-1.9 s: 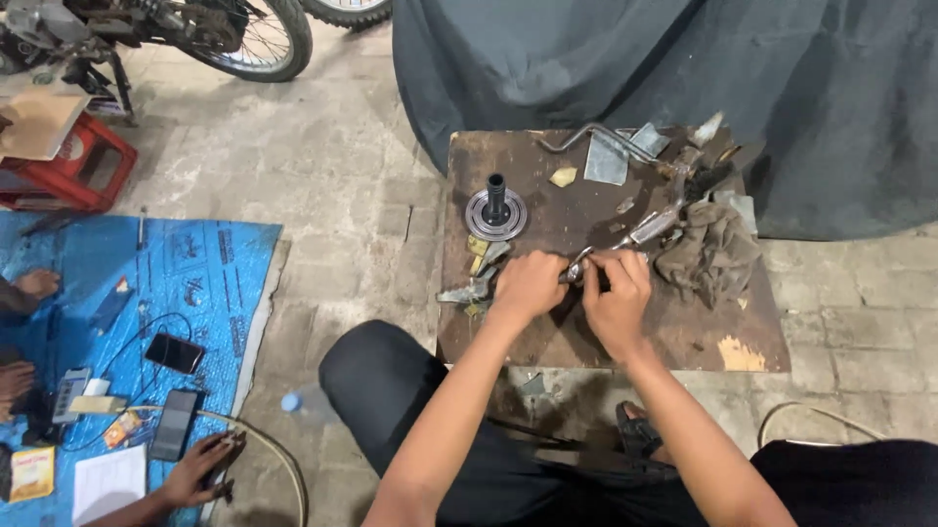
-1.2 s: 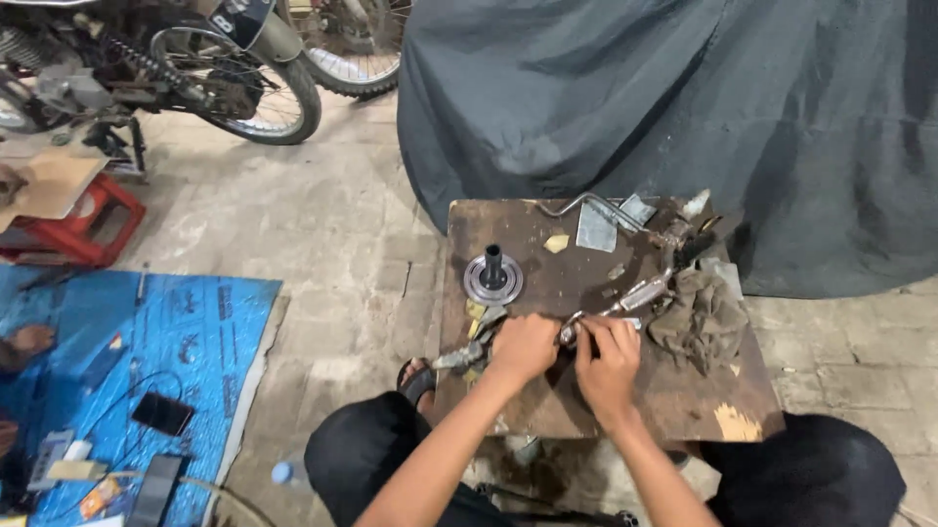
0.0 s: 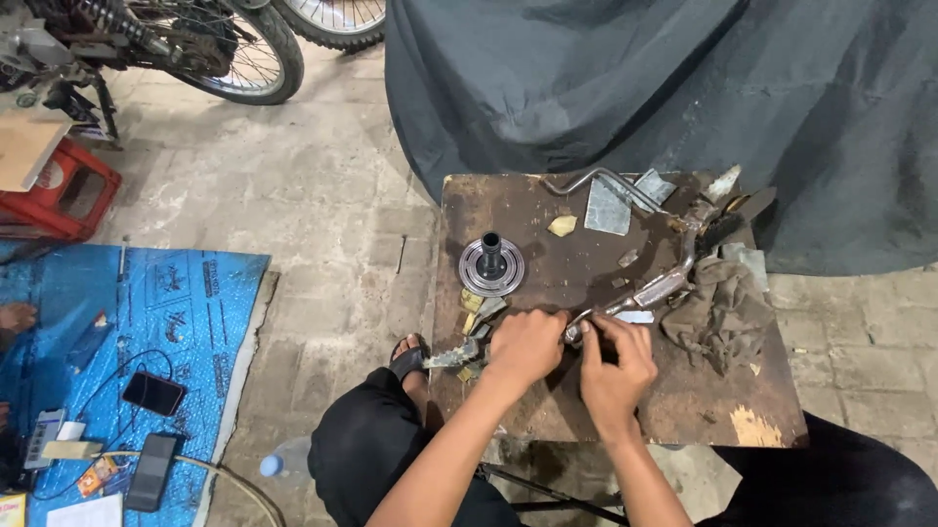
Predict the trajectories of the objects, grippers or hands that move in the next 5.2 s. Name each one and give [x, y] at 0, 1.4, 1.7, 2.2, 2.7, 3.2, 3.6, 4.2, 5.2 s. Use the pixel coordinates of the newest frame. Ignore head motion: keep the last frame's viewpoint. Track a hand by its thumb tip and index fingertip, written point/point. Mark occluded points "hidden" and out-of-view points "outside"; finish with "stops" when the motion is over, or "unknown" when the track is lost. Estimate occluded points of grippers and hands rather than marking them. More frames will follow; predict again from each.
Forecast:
right hand: [584, 319]/[591, 318] [589, 319]/[596, 323] [593, 321]/[598, 322] [592, 321]/[603, 325] [592, 323]/[600, 326] [599, 317]/[599, 319] [592, 317]/[596, 317] [595, 319]/[597, 318] [580, 335]/[578, 339]

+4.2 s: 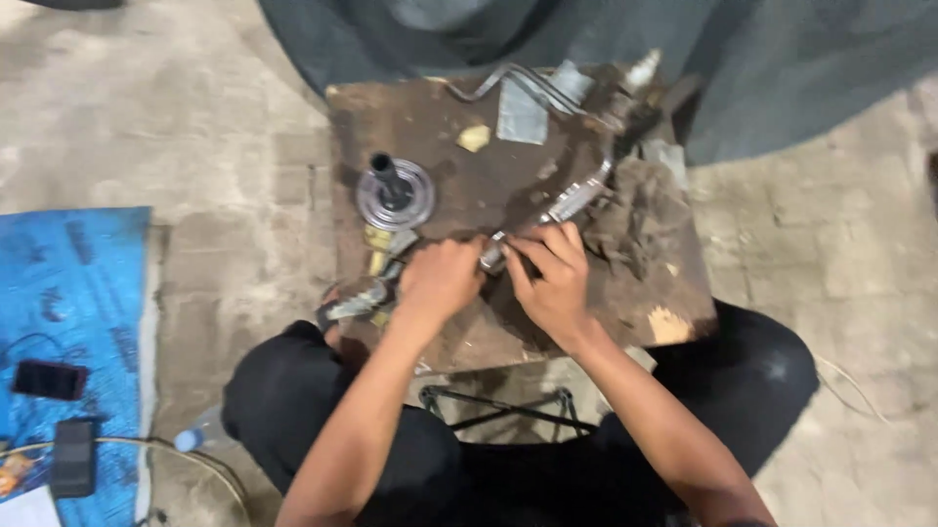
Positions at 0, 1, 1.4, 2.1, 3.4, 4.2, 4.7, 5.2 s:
flat silver metal strip: [552, 236] [552, 236] [552, 236] [552, 236] [552, 236] [545, 246] [541, 253] [552, 263]
left hand: [479, 272]/[482, 244] [475, 270]/[480, 241] [474, 272]/[478, 243] [477, 278]/[475, 249] [503, 277]/[488, 252] [504, 281]/[490, 256] stops
right hand: [505, 243]/[507, 242] [493, 261]/[491, 265] [500, 254]/[499, 258] [500, 268]/[501, 269] [549, 246]/[549, 239] [557, 251]/[564, 244] [549, 270]/[537, 268] [555, 270]/[544, 273]

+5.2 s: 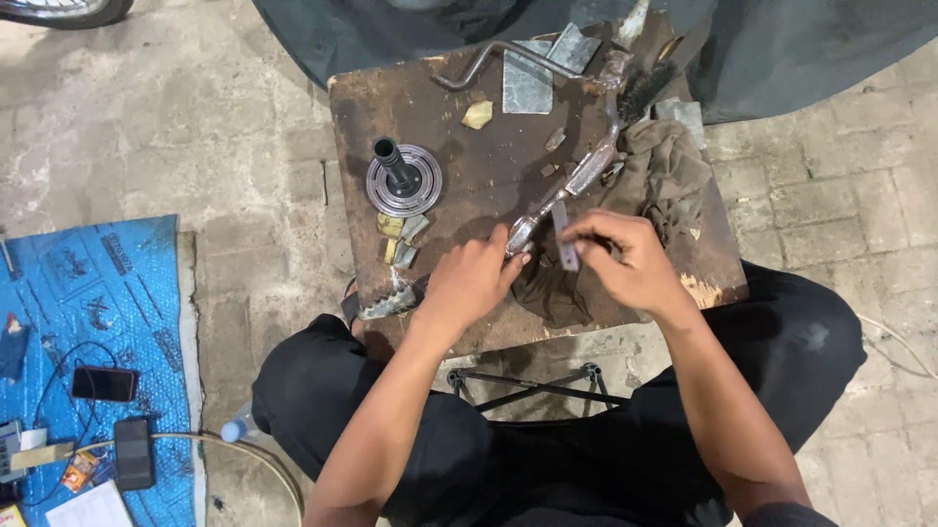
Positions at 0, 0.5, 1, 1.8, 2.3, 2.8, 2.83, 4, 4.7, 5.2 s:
flat silver metal strip: [564, 236] [550, 233] [542, 233] [534, 246] [540, 244] [545, 242] [551, 238] [588, 229] stops
right hand: [569, 243]/[557, 247] [556, 248]/[550, 233] [544, 248]/[538, 225] [532, 258]/[525, 237] [529, 258]/[523, 236] [537, 253]/[534, 232] [541, 250]/[537, 229] [551, 240]/[547, 236] [537, 257]/[542, 250] [537, 260]/[543, 254]

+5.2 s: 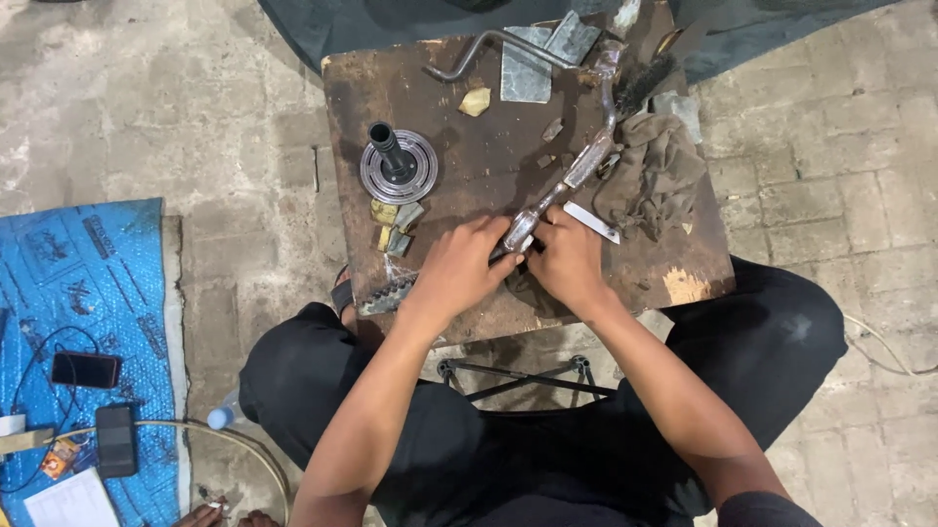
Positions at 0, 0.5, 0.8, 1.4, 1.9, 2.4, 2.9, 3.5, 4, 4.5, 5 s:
right hand: [530, 251]/[537, 244] [528, 248]/[537, 252] [533, 243]/[533, 235] [523, 227]/[522, 228] [513, 235]/[514, 237] [505, 236]/[512, 237] [515, 229]/[520, 228] [510, 237]/[512, 238] [510, 240]/[513, 244] [520, 227]/[522, 231] [513, 232]/[515, 236]

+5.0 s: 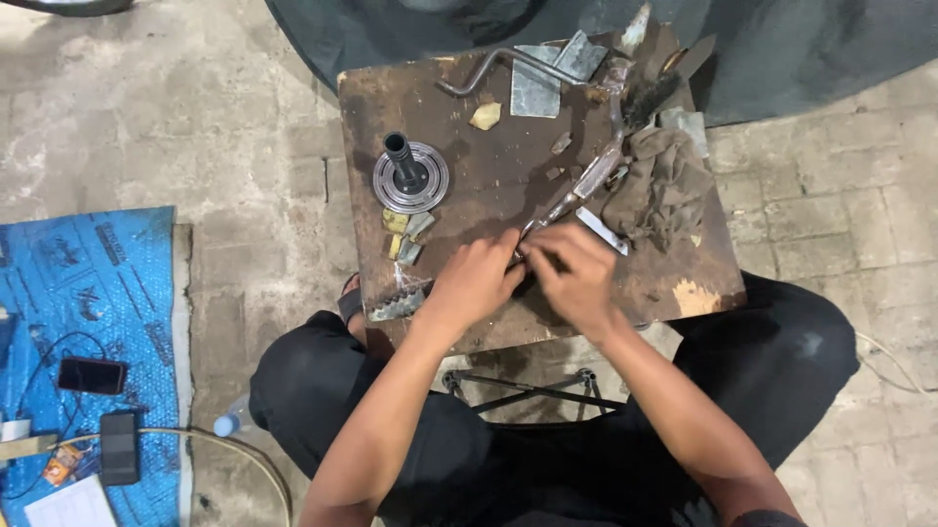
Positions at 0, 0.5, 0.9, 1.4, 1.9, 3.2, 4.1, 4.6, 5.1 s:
right hand: [524, 242]/[525, 247] [519, 250]/[520, 253] [543, 220]/[541, 219] [532, 227]/[536, 211] [523, 229]/[530, 218] [526, 246]/[534, 232] [514, 276]/[524, 238] [505, 281]/[521, 237] [514, 271]/[541, 215]

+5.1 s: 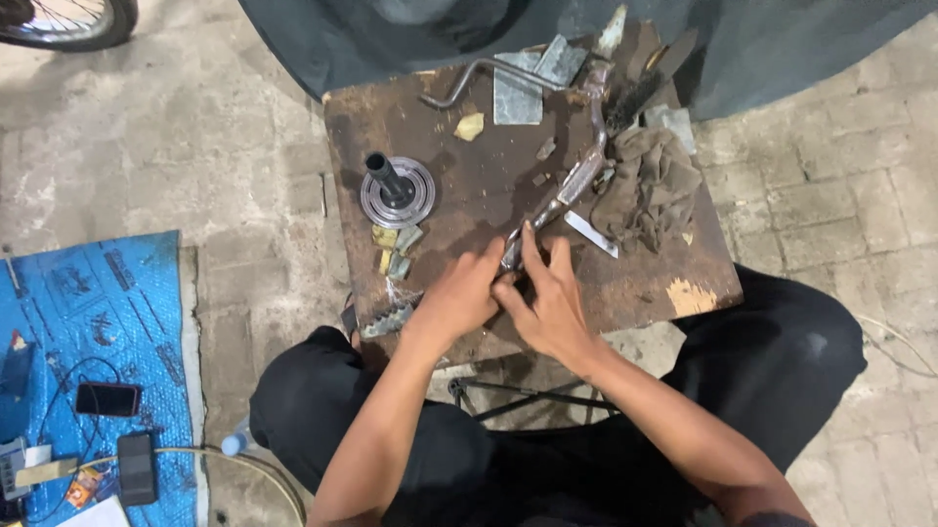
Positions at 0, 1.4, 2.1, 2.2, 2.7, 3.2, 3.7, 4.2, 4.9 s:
right hand: [500, 285]/[525, 226] [481, 314]/[511, 242] [483, 314]/[507, 245] [484, 314]/[508, 245] [483, 308]/[508, 240] [489, 313]/[508, 250] [504, 285]/[516, 250] [526, 272]/[523, 245] [530, 252]/[527, 247]

